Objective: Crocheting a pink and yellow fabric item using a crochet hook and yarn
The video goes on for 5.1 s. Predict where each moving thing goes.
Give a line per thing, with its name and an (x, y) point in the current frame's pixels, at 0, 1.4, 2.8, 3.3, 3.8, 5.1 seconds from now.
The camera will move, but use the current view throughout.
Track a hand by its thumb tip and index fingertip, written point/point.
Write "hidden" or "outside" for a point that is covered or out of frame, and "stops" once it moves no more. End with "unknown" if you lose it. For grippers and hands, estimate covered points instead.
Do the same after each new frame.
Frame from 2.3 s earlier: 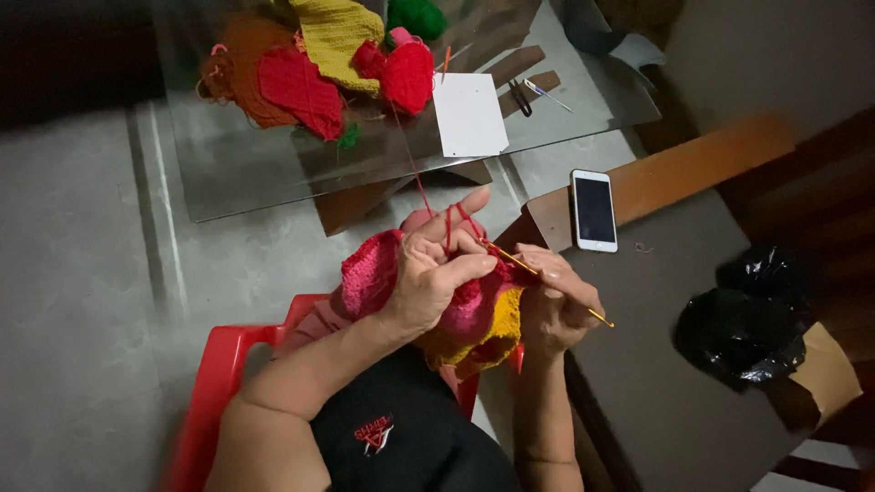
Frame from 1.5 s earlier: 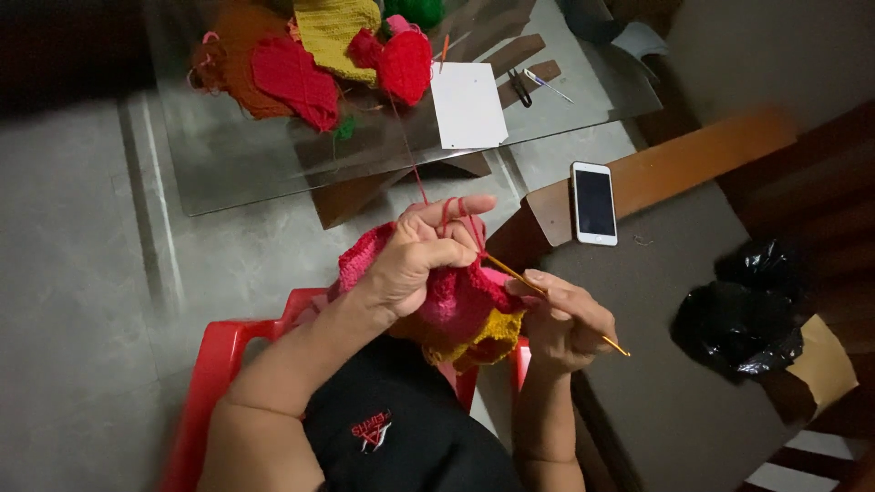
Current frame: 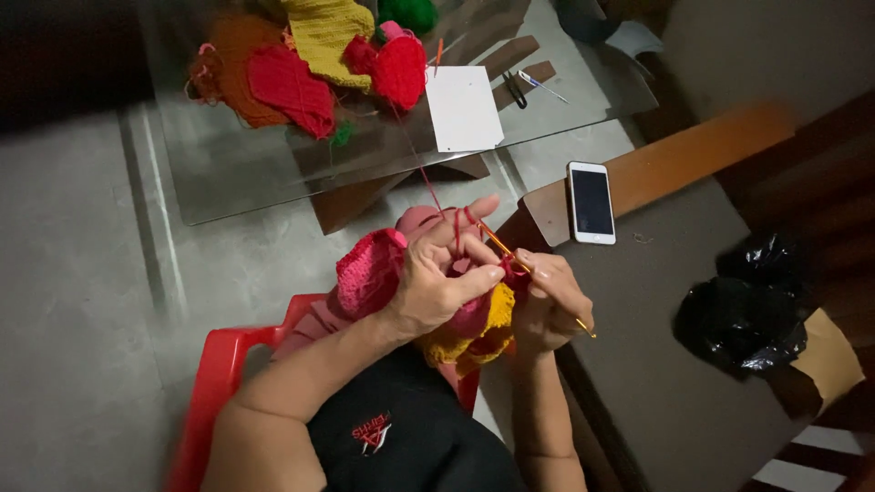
gold crochet hook: (536, 277) (542, 299) (540, 319) (566, 312) (555, 261) (334, 235)
pink, yellow and red crocheted fabric: (462, 314) (457, 307) (450, 309) (449, 306) (456, 315) (418, 246)
left hand: (501, 273)/(491, 199) (487, 256)/(477, 190) (473, 252)/(483, 206) (477, 245)/(483, 202) (504, 274)/(489, 196) (328, 215)/(328, 207)
right hand: (534, 288)/(529, 279) (541, 307)/(534, 290) (527, 324)/(531, 312) (583, 325)/(554, 305) (578, 267)/(554, 255) (502, 218)/(511, 204)

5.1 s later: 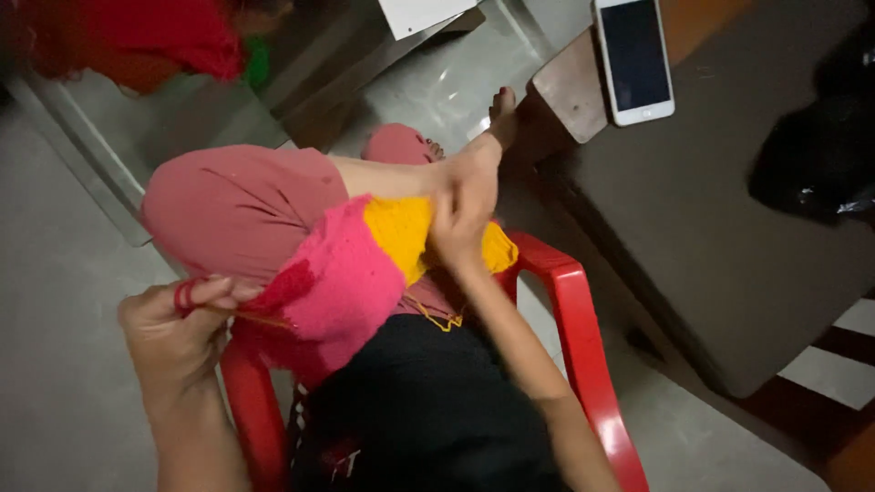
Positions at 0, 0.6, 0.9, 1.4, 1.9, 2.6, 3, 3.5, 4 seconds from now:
gold crochet hook: (250, 316) (312, 292) (294, 294) (290, 315) (161, 308) (474, 347) (468, 349) (474, 318) (500, 312)
pink, yellow and red crocheted fabric: (358, 273) (361, 297) (352, 306) (347, 309) (275, 378) (370, 366) (374, 358) (375, 354) (382, 353)
left hand: (232, 297)/(228, 286) (297, 285)/(294, 261) (275, 283)/(271, 259) (269, 300)/(262, 275) (154, 309)/(141, 289) (429, 368)/(417, 268) (421, 347)/(396, 260) (406, 349)/(396, 265) (412, 367)/(418, 283)
right hand: (446, 193)/(451, 172) (424, 228)/(431, 223) (425, 245)/(434, 245) (413, 244)/(425, 246) (361, 355)/(363, 342) (439, 336)/(439, 315) (435, 332)/(435, 325) (471, 319)/(462, 309) (475, 317)/(472, 310)

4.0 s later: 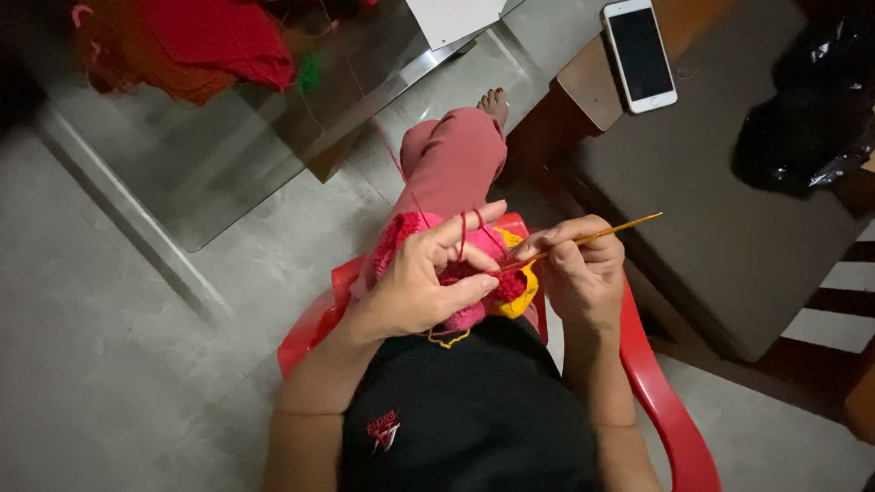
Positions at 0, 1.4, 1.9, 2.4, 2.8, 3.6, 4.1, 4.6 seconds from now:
gold crochet hook: (581, 241) (580, 237) (555, 259) (529, 282) (559, 294) (577, 273) (545, 276) (553, 270)
pink, yellow and red crocheted fabric: (459, 280) (462, 272) (461, 264) (467, 266) stops
left hand: (495, 292)/(504, 206) (504, 283)/(505, 196) (486, 257)/(481, 179) (494, 267)/(484, 173) (507, 293)/(507, 189) (512, 280)/(496, 206) (509, 277)/(466, 172) (513, 291)/(463, 172)
right hand: (555, 246)/(549, 239) (547, 243)/(544, 236) (498, 284)/(492, 276) (507, 261)/(506, 263) (521, 292)/(523, 282) (544, 265)/(545, 258) (518, 272)/(515, 259) (522, 270)/(517, 257)

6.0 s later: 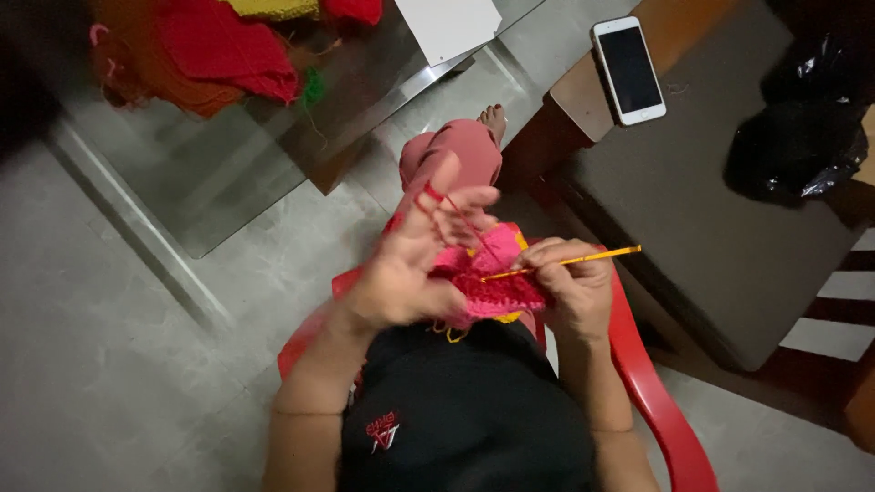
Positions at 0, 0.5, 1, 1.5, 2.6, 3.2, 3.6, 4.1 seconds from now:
gold crochet hook: (561, 264) (549, 289) (549, 282) (589, 295) (536, 291) (586, 301) (560, 276) (518, 282)
pink, yellow and red crocheted fabric: (479, 280) (462, 274) (465, 279) (469, 282) (470, 276) (467, 280) (464, 272) (462, 273)
left hand: (466, 322)/(446, 167) (511, 279)/(441, 185) (500, 307)/(459, 183) (486, 298)/(478, 186) (493, 279)/(473, 169) (468, 289)/(503, 222) (508, 284)/(491, 191) (505, 275)/(490, 194)
right hand: (537, 267)/(535, 263) (508, 273)/(506, 261) (542, 287)/(528, 277) (578, 301)/(553, 286) (532, 308)/(522, 292) (605, 313)/(579, 298) (565, 282)/(550, 268) (491, 286)/(502, 282)

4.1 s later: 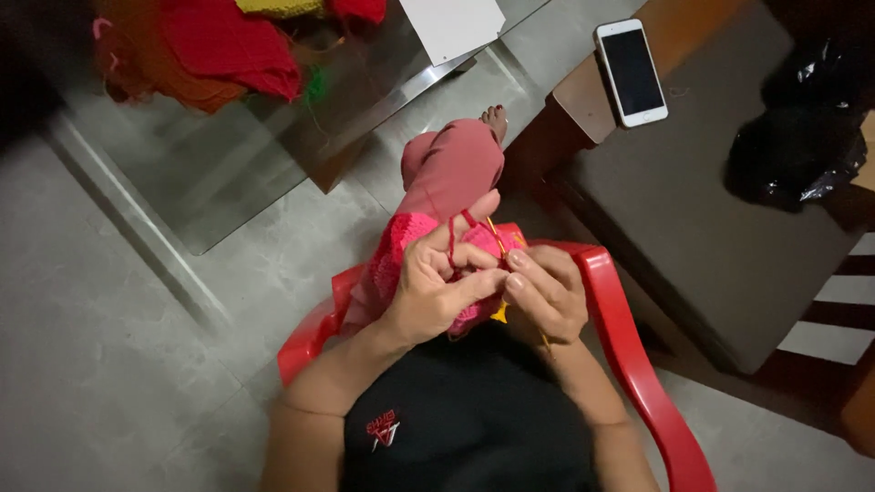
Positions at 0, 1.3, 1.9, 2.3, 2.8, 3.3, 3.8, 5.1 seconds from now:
gold crochet hook: (518, 282) (542, 283) (583, 265) (560, 270) (588, 267) (534, 326) (576, 309) (551, 288)
pink, yellow and red crocheted fabric: (462, 272) (460, 284) (484, 283) (477, 273) (480, 277) (482, 270) (477, 278) (473, 271)
left hand: (505, 275)/(492, 194) (507, 299)/(518, 240) (475, 238)/(447, 258) (516, 300)/(511, 195) (495, 290)/(498, 202) (491, 245)/(485, 214) (486, 267)/(481, 197) (504, 281)/(495, 194)
right hand: (491, 285)/(502, 282) (553, 293)/(534, 279) (608, 257)/(582, 256) (555, 312)/(563, 299) (614, 265)/(579, 257) (507, 300)/(508, 288) (569, 323)/(555, 300) (547, 294)/(530, 275)

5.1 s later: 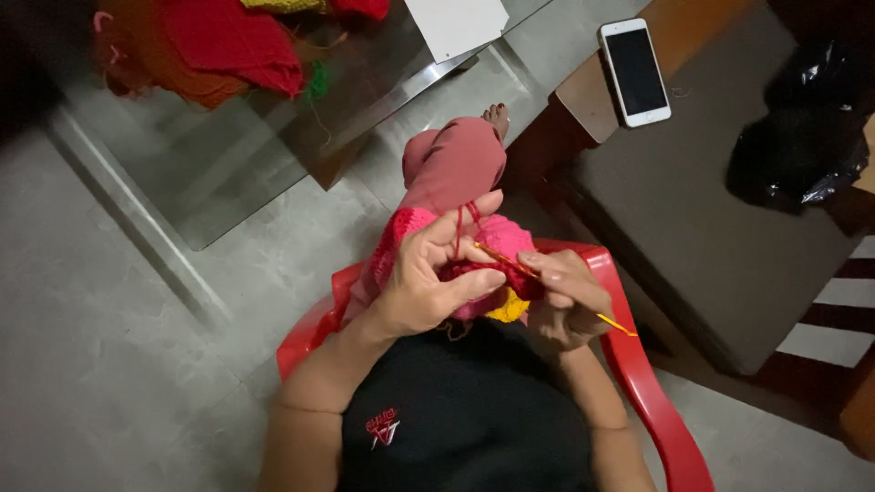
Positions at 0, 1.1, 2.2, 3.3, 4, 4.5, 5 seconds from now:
gold crochet hook: (554, 288) (581, 271) (591, 302) (552, 309) (550, 312) (535, 296) (547, 313)
pink, yellow and red crocheted fabric: (476, 271) (484, 276) (473, 276) (463, 274) stops
left hand: (507, 281)/(498, 194) (472, 299)/(501, 252) (482, 290)/(505, 219) (498, 274)/(491, 202) (494, 276)/(485, 277) (503, 277)/(490, 204) (489, 281)/(485, 208)
right hand: (550, 295)/(533, 276) (606, 264)/(579, 266) (601, 312)/(569, 294) (566, 325)/(536, 297) (556, 334)/(548, 314) (526, 319)/(523, 294) (540, 321)/(534, 302)

